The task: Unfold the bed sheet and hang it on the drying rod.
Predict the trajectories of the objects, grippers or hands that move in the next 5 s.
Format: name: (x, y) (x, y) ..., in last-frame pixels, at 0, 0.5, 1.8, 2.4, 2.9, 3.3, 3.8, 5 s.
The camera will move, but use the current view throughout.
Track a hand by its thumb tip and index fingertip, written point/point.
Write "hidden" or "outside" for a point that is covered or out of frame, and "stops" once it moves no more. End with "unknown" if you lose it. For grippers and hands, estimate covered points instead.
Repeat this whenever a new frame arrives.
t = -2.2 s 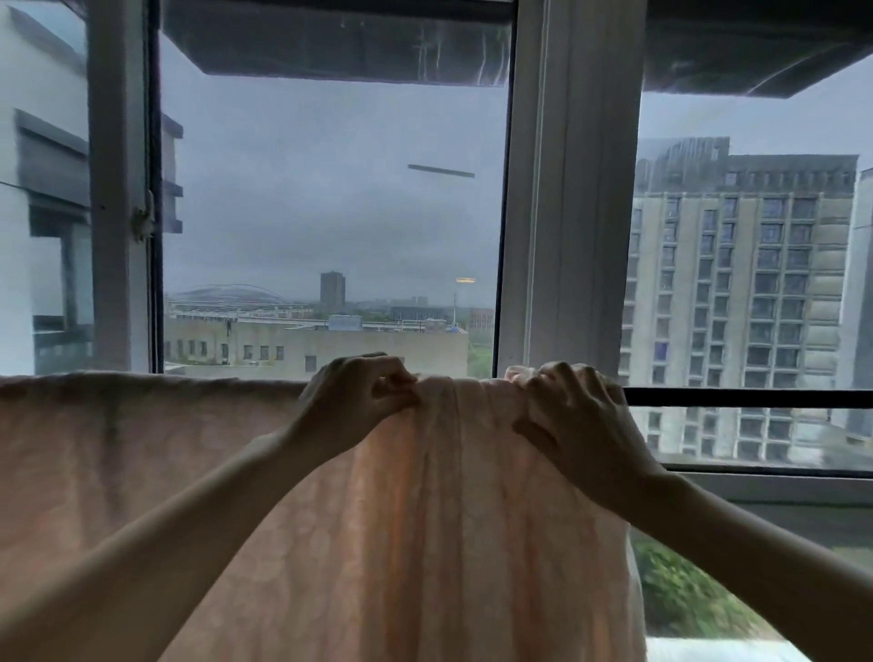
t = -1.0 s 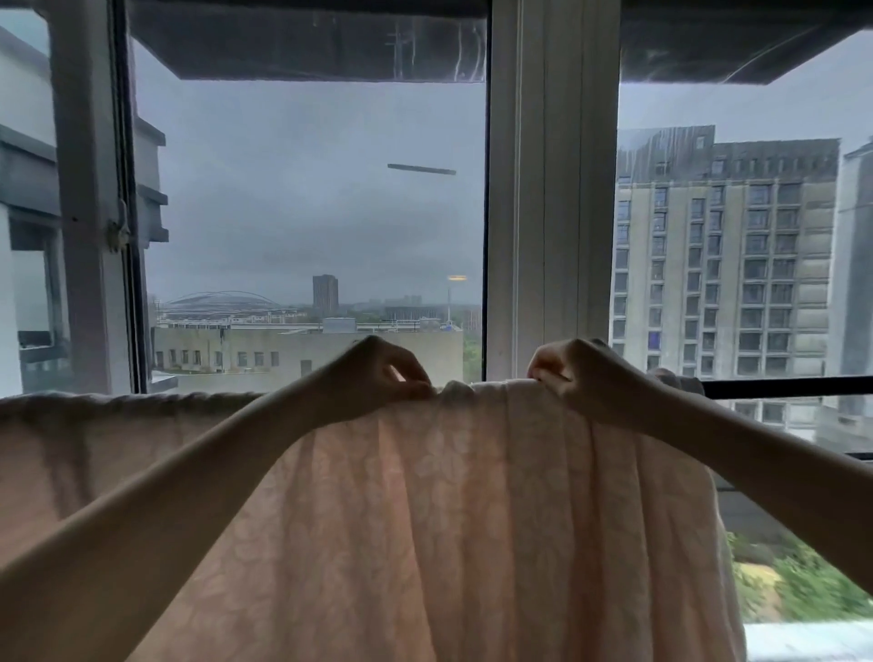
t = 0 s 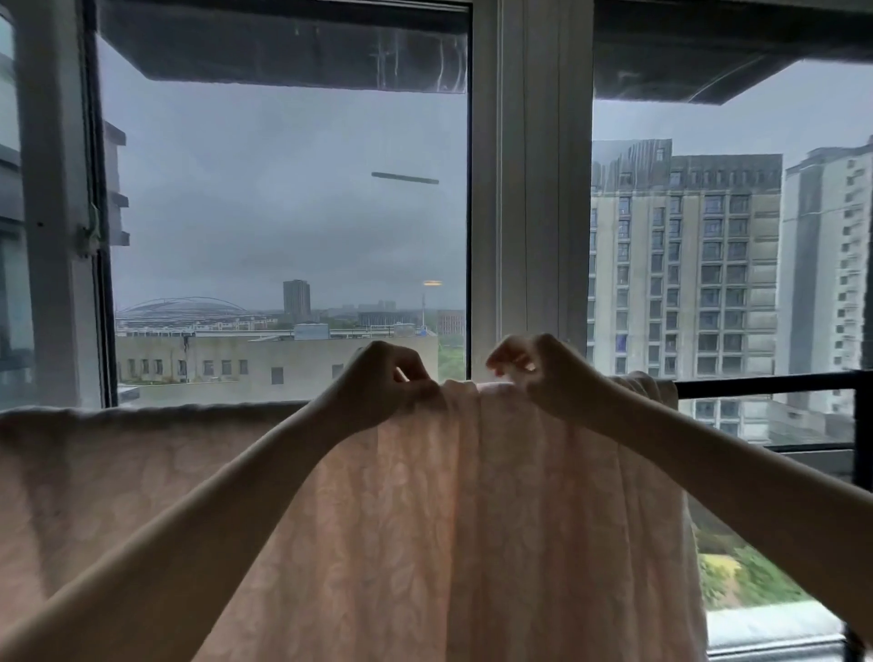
peach leaf-patterned bed sheet with navy trim: (375, 532) (391, 533) (427, 517) (538, 530) (543, 520) (538, 509) (536, 509) (530, 506)
left hand: (439, 388)/(429, 392) (468, 387)/(457, 394) (439, 371)/(438, 384) (468, 383)/(478, 394) (584, 405)/(585, 389) (547, 373)/(544, 378) (566, 372)/(573, 370) (565, 369)/(560, 375)
right hand: (501, 370)/(486, 366) (574, 385)/(563, 383) (615, 375)/(622, 382) (726, 374)/(730, 381) (682, 403)/(695, 388) (697, 372)/(703, 374) (681, 377)/(681, 379) (687, 388)/(686, 384)

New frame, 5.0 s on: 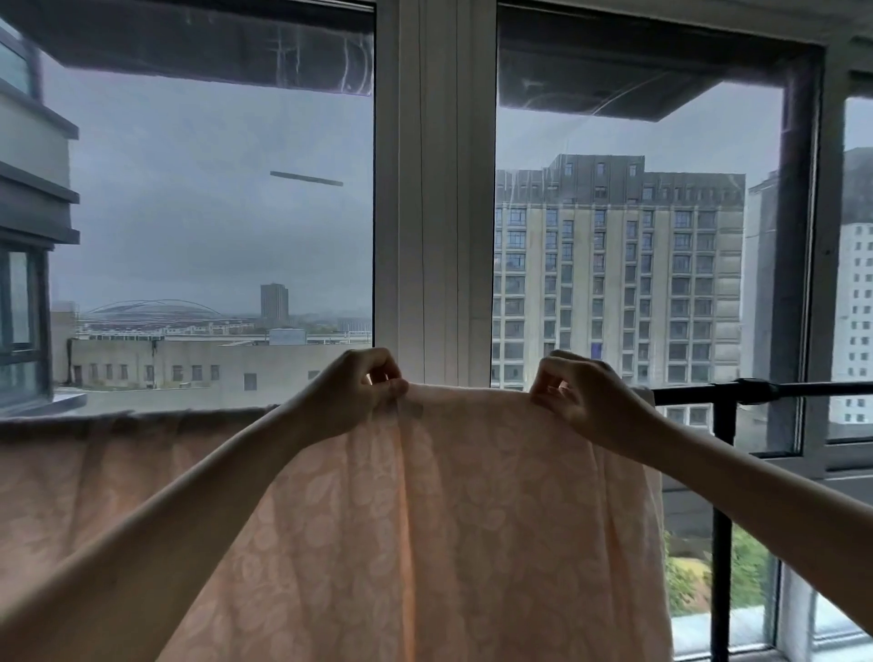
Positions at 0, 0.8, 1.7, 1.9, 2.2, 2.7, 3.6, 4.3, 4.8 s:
peach leaf-patterned bed sheet with navy trim: (348, 532) (384, 526) (465, 538) (486, 532) (490, 533) (493, 530) (495, 547) (508, 541) (532, 537)
left hand: (405, 382)/(400, 388) (439, 407)/(418, 394) (526, 405)/(484, 396) (533, 406)/(488, 397) (494, 390)/(486, 390) (531, 397)/(527, 397) (535, 389)/(533, 393) (555, 395)/(551, 388) (569, 370)/(560, 368)
right hand: (535, 402)/(531, 398) (566, 392)/(561, 385) (648, 386)/(636, 377) (693, 356)/(678, 354) (682, 384)/(667, 379) (671, 396)/(667, 390) (636, 398)/(640, 392) (615, 395)/(622, 396) (650, 370)/(658, 388)

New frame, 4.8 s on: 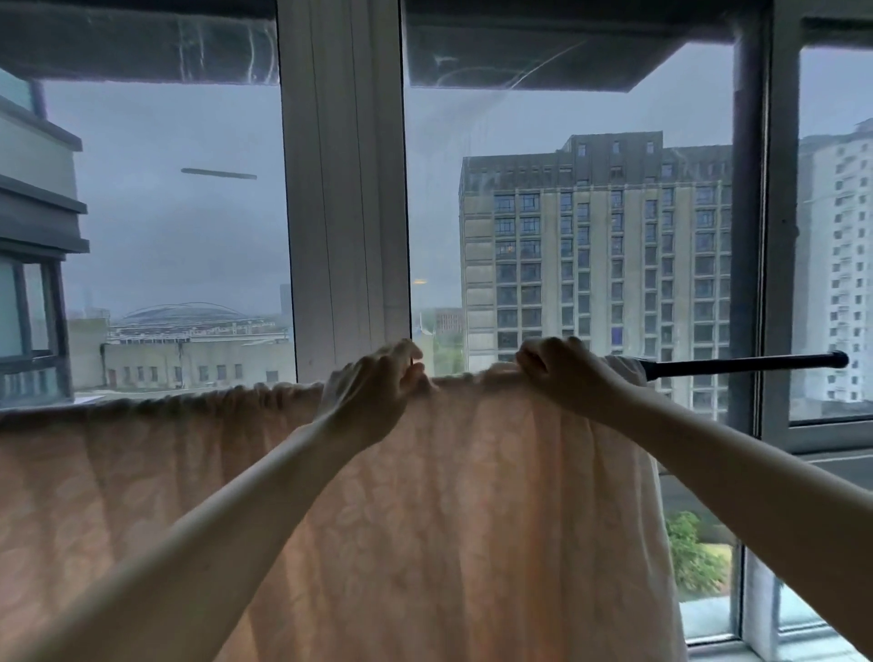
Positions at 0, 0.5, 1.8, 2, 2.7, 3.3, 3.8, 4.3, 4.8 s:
peach leaf-patterned bed sheet with navy trim: (368, 532) (428, 528) (504, 472) (526, 471) (563, 465) (601, 498) (595, 484) (578, 480) (670, 479)
left hand: (419, 358)/(418, 356) (510, 380)/(506, 366) (568, 361)/(559, 366) (584, 368)/(576, 368) (614, 319)/(617, 324) (666, 361)/(637, 360) (617, 373)/(604, 365) (581, 354)/(578, 353) (717, 358)/(705, 358)
right hand: (520, 355)/(527, 374) (577, 371)/(578, 355) (649, 354)/(631, 350) (628, 356)/(618, 355) (697, 319)/(689, 325) (722, 364)/(706, 346) (724, 357)/(715, 346) (731, 352)/(726, 357) (773, 354)/(764, 355)

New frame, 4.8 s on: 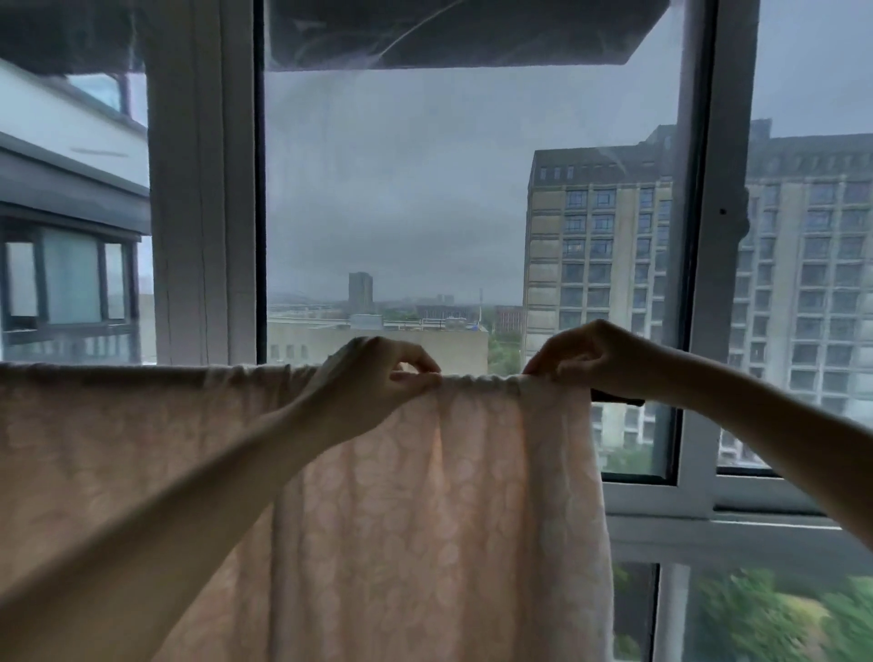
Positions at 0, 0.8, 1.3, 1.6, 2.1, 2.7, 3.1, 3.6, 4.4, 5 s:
peach leaf-patterned bed sheet with navy trim: (314, 519) (357, 560) (360, 565) (288, 547) (280, 571) (222, 513) (197, 513) (302, 575) (326, 552) (347, 544)
left hand: (443, 374)/(438, 374) (426, 355)/(426, 359) (407, 361)/(424, 351) (561, 408)/(536, 409) (528, 396)/(532, 411) (462, 354)/(480, 376) (438, 375)/(438, 394) (437, 372)/(441, 370) (461, 375)/(483, 364) (476, 354)/(480, 355)
right hand: (548, 376)/(526, 377) (556, 370)/(543, 369) (560, 377)/(545, 375) (536, 387)/(519, 374) (535, 386)/(519, 374) (489, 333)/(480, 340) (493, 361)/(502, 353) (516, 391)/(507, 380) (546, 376)/(527, 376) (523, 336)/(519, 344)

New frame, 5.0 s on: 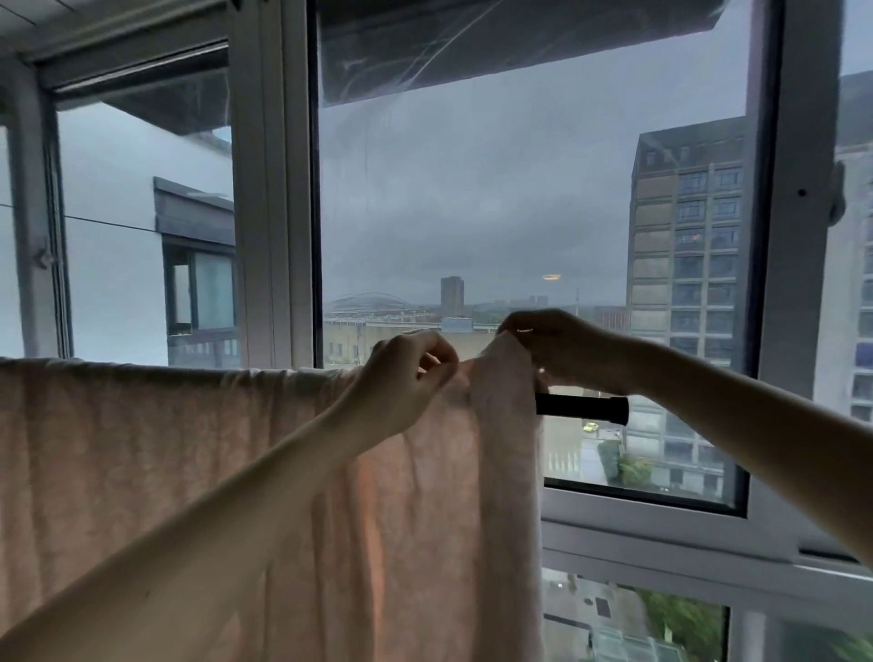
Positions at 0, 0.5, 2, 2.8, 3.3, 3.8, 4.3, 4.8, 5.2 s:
peach leaf-patterned bed sheet with navy trim: (314, 525) (319, 521) (298, 525) (333, 610) (325, 621) (287, 606) (268, 587) (285, 584) (343, 591)
left hand: (451, 361)/(456, 363) (436, 364)/(442, 366) (549, 407)/(550, 398) (569, 571)/(570, 599) outside outside outside outside outside
right hand: (507, 344)/(496, 352) (515, 359)/(476, 331) (588, 404)/(578, 393) (574, 573)/(574, 581) outside/(545, 652) outside outside (566, 654)/outside (747, 655)/outside

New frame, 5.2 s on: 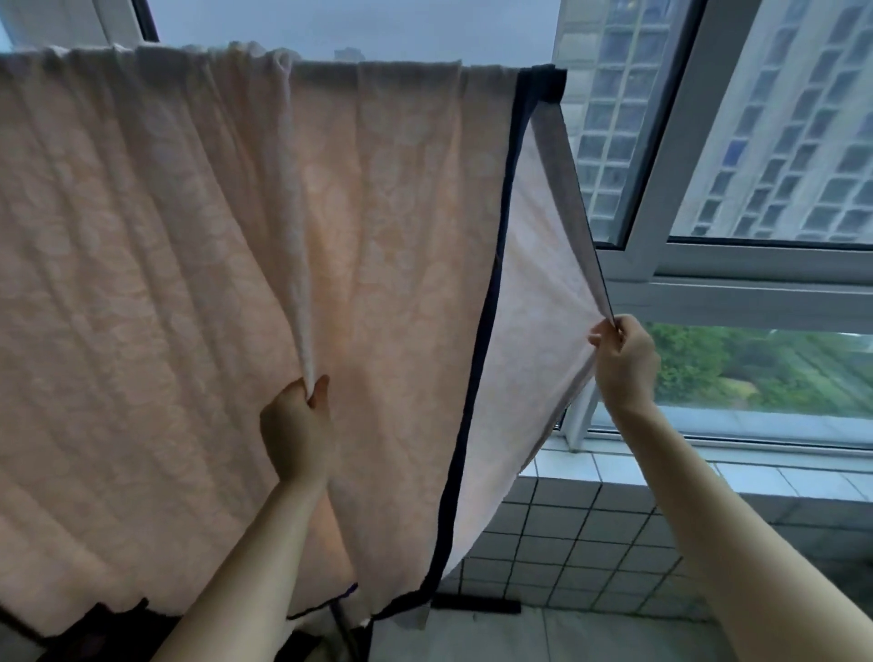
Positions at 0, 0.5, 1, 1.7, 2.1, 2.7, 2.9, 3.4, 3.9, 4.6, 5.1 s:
peach leaf-patterned bed sheet with navy trim: (266, 328) (266, 337) (261, 335) (241, 328) (251, 324) (249, 326) (244, 332) (184, 336) (140, 336) (161, 321) (197, 320)
left hand: (323, 379)/(319, 411) (321, 385)/(319, 413) (328, 394)/(322, 424) (331, 457)/(316, 494) (331, 479)/(316, 514) (347, 481)/(338, 505) (334, 467)/(322, 496) (213, 429)/(209, 426) (125, 393)/(61, 388) (202, 436)/(127, 377) (195, 398)/(189, 421)
right hand: (608, 327)/(592, 335) (555, 405)/(554, 416) (584, 403)/(580, 390) (482, 416)/(482, 444) (477, 445)/(482, 454) (491, 433)/(487, 446) (482, 423)/(489, 410) (364, 425)/(384, 415) (299, 417)/(309, 430) (318, 419)/(326, 445) (335, 422)/(341, 449)

